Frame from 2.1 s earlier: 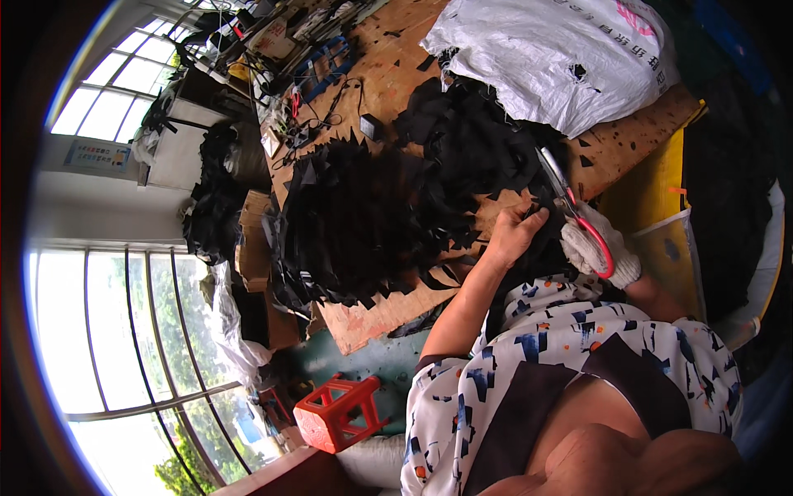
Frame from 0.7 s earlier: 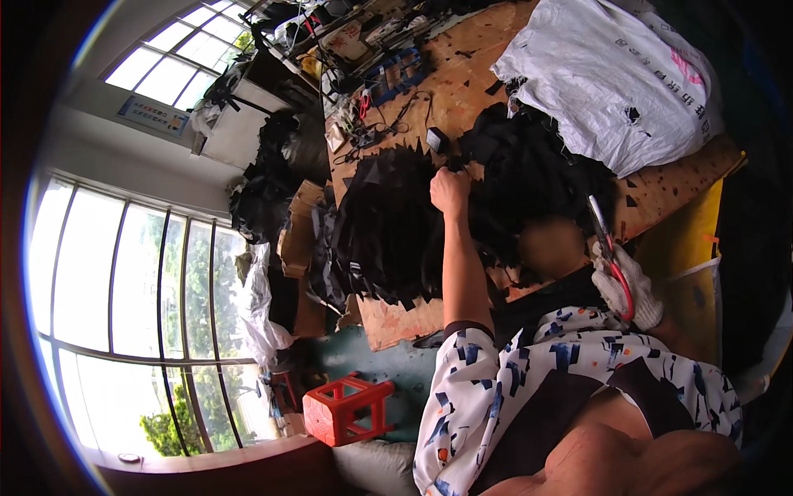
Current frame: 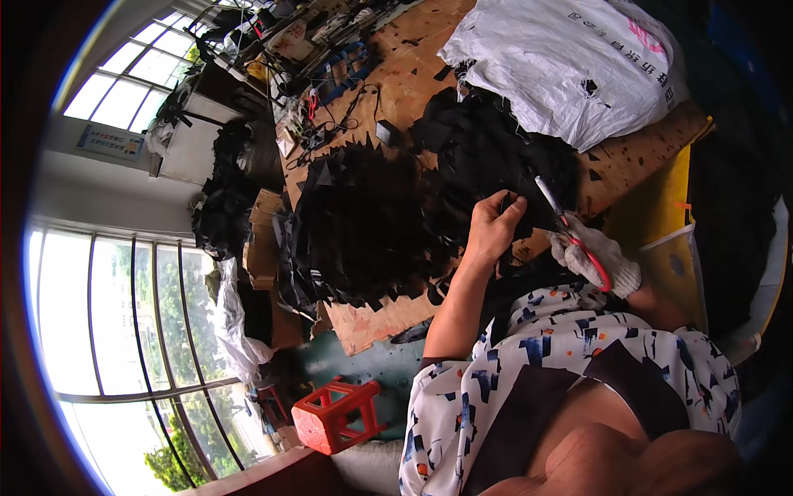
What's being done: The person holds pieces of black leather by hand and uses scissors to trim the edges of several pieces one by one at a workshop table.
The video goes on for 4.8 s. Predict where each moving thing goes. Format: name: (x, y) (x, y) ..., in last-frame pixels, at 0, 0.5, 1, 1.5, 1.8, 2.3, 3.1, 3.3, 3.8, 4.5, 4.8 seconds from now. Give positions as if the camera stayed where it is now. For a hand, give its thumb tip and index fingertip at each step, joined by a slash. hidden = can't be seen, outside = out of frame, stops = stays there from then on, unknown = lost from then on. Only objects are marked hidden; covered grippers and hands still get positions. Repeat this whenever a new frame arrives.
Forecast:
red-handled scissors: (566, 227) (564, 225) (564, 225) (576, 213) (576, 218) (575, 215) (549, 218) (556, 219) (587, 200) (574, 220) (574, 220)
black leather piece: (528, 211) (533, 216) (538, 222) (541, 236) (525, 233) (401, 216) hidden hidden hidden hidden hidden
black leather piece: hidden hidden hidden hidden hidden hidden hidden (425, 187) (522, 182) (550, 209) (550, 208)
left hand: (522, 199)/(525, 209) (529, 204)/(528, 212) (533, 209)/(532, 219) (538, 216)/(540, 217) (515, 206)/(517, 206) (379, 176)/(382, 179) (435, 174)/(416, 171) (411, 169)/(402, 167) (505, 164)/(506, 166) (543, 192)/(537, 195) (542, 191)/(538, 195)
right hand: (563, 238)/(553, 222) (564, 248)/(557, 227) (571, 239)/(556, 230) (563, 242)/(559, 209) (563, 238)/(558, 210) (562, 241)/(560, 217) (546, 231)/(543, 229) (560, 225)/(555, 227) (592, 192)/(578, 206) (568, 238)/(564, 217) (571, 237)/(562, 225)

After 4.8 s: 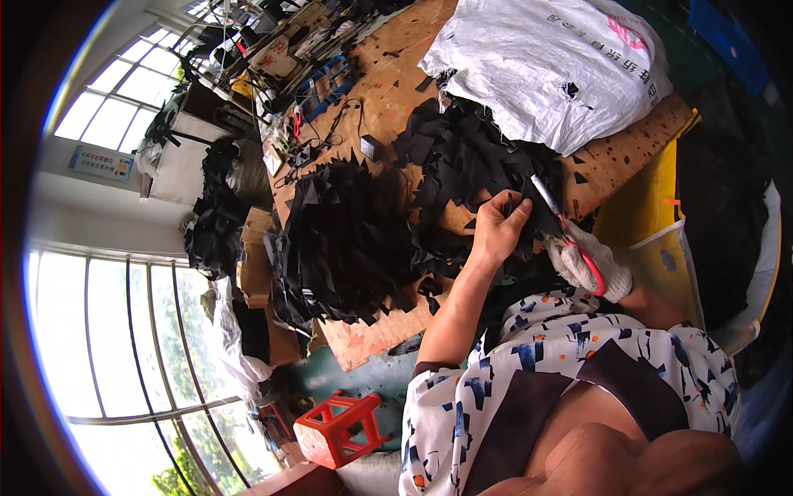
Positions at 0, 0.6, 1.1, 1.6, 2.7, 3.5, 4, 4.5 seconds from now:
red-handled scissors: (563, 226) (564, 227) (565, 227) (578, 209) (559, 224) (559, 222) (559, 219) (537, 211)
black leather piece: (538, 216) (544, 224) (548, 228) (543, 233) (396, 254) hidden hidden hidden
black leather piece: hidden hidden hidden hidden hidden hidden (467, 180) (488, 208)
left hand: (529, 199)/(525, 203) (537, 208)/(538, 213) (539, 214)/(541, 219) (532, 215)/(535, 218) (377, 223)/(376, 213) (484, 164)/(463, 168) (461, 177)/(449, 174) (476, 193)/(477, 198)
right hand: (561, 243)/(551, 232) (575, 232)/(551, 229) (572, 237)/(553, 233) (583, 219)/(564, 208) (556, 226)/(543, 225) (561, 213)/(555, 227) (559, 211)/(553, 224) (538, 220)/(523, 210)

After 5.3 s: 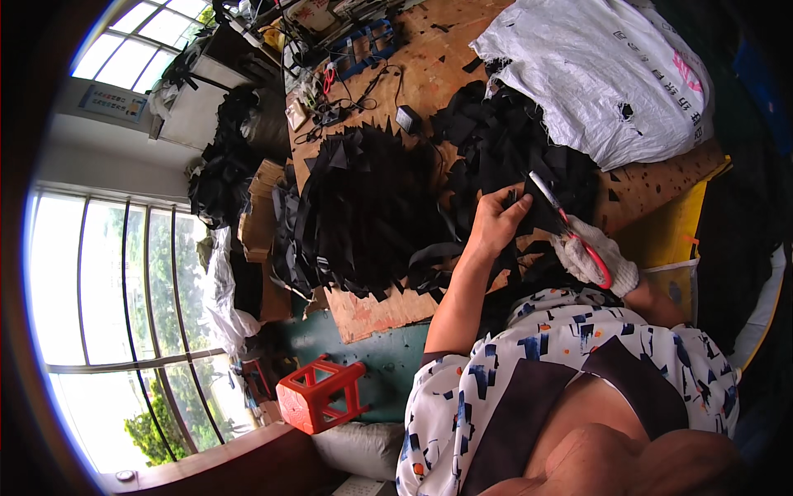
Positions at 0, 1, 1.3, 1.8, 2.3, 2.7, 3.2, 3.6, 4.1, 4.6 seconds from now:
red-handled scissors: (565, 223) (579, 211) (575, 210) (586, 209) (582, 210) (571, 215) (574, 220) (573, 214) (593, 205) (583, 209)
black leather piece: (539, 212) (447, 227) hidden hidden hidden hidden hidden hidden hidden hidden
black leather piece: hidden hidden hidden (537, 164) (545, 193) (553, 203) (552, 206) (555, 216) (436, 240) hidden
left hand: (533, 193)/(535, 198) (433, 190)/(442, 185) (522, 174)/(513, 174) (542, 172)/(519, 156) (534, 174)/(535, 181) (544, 187)/(543, 193) (544, 191)/(545, 194) (546, 199)/(551, 199) (403, 214)/(407, 200) (506, 189)/(500, 188)
right hand: (574, 225)/(559, 223) (583, 209)/(572, 218) (585, 205)/(575, 216) (587, 212)/(576, 215) (589, 194)/(574, 206) (569, 230)/(562, 214) (578, 221)/(568, 226) (583, 216)/(569, 225) (600, 206)/(588, 212) (591, 205)/(579, 214)

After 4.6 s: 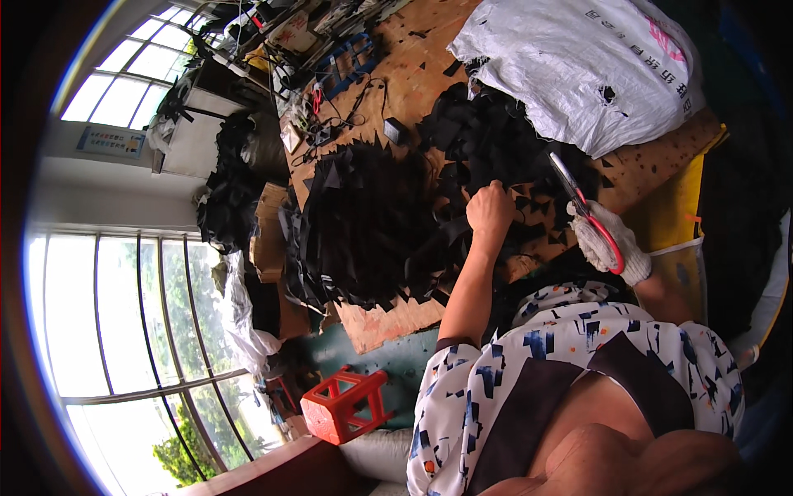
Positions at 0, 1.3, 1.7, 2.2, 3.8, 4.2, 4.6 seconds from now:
red-handled scissors: (580, 203) (580, 196) (569, 207) (571, 207) (590, 195) (598, 196) (591, 199)
black leather piece: (507, 186) (524, 184) (543, 195) (546, 201) (497, 222) (408, 234) hidden
left hand: (502, 190)/(496, 190) (510, 167)/(513, 173) (534, 177)/(532, 183) (536, 180)/(536, 184) (476, 178)/(483, 169) (354, 218)/(357, 206) (540, 183)/(516, 182)
right hand: (588, 198)/(576, 209) (590, 190)/(568, 193) (570, 221)/(562, 203) (581, 215)/(562, 212) (601, 191)/(582, 202) (607, 187)/(590, 198) (599, 199)/(583, 201)

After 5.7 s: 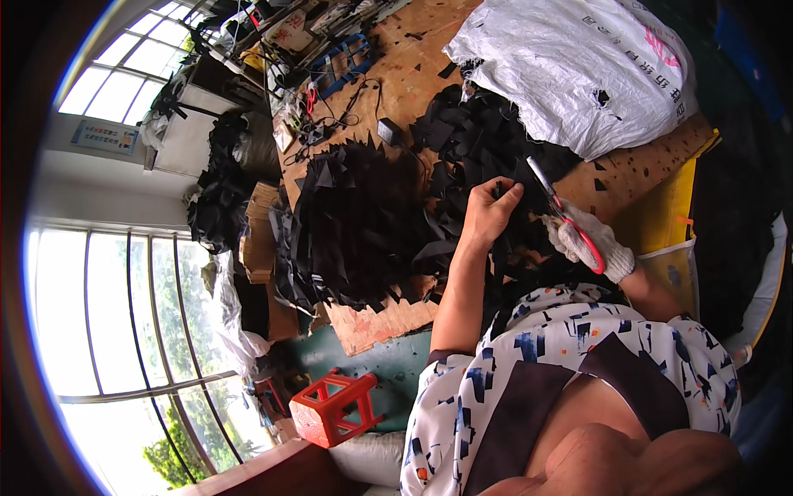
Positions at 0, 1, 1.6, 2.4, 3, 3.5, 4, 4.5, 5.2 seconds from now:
red-handled scissors: (558, 207) (557, 207) (566, 197) (585, 181) (576, 188) (585, 200) stops
bunch of black leather strips: hidden hidden hidden (401, 111) (229, 194) (334, 192) (352, 185) (354, 222) (354, 222)
left hand: (519, 184)/(519, 189) (525, 191)/(527, 196) (527, 195)/(528, 199) (340, 39)/(350, 38) (102, 136)/(111, 113) (291, 139)/(285, 142) (336, 135)/(320, 136) (493, 176)/(476, 172) (475, 163)/(470, 156)
right hand: (560, 225)/(549, 204) (563, 226)/(549, 217) (574, 203)/(554, 198) (568, 205)/(569, 175) (580, 183)/(561, 194) (563, 220)/(561, 192) (567, 220)/(568, 196) (571, 216)/(567, 198) (574, 202)/(568, 207)

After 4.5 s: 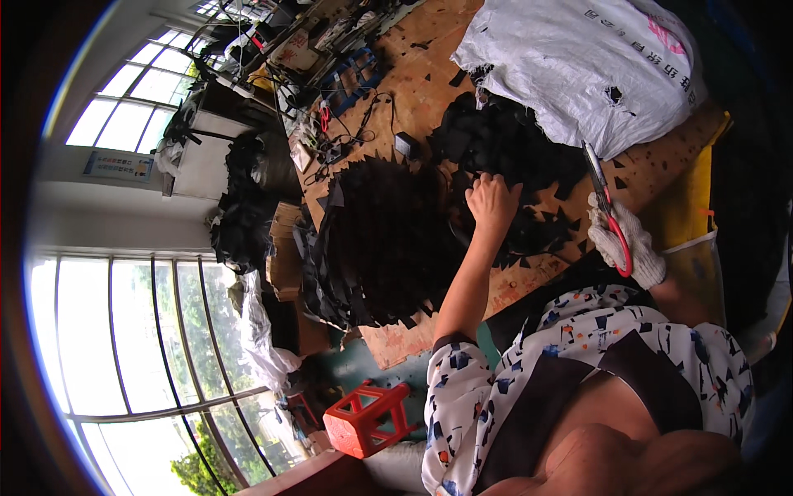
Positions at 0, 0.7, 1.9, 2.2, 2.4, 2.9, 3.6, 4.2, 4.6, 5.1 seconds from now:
red-handled scissors: (606, 206) (609, 205) (589, 216) (589, 216) (589, 216) (602, 204) (595, 209) (586, 173) (593, 174) (604, 178)
black leather piece: hidden (512, 185) (565, 212) (570, 216) (569, 217) (468, 262) hidden hidden hidden hidden
left hand: (523, 181)/(506, 178) (504, 170)/(499, 163) (554, 190)/(522, 160) (558, 197)/(526, 162) (559, 197)/(527, 164) (449, 228)/(464, 230) (531, 194)/(509, 181) (546, 186)/(547, 179) (550, 181)/(546, 170) (545, 175)/(550, 178)
right hand: (601, 221)/(597, 202) (604, 207)/(598, 212) (588, 233)/(577, 216) (593, 230)/(582, 222) (593, 227)/(582, 229) (613, 202)/(599, 211) (599, 208)/(594, 221) (581, 180)/(575, 157) (587, 168)/(578, 160) (586, 191)/(589, 164)

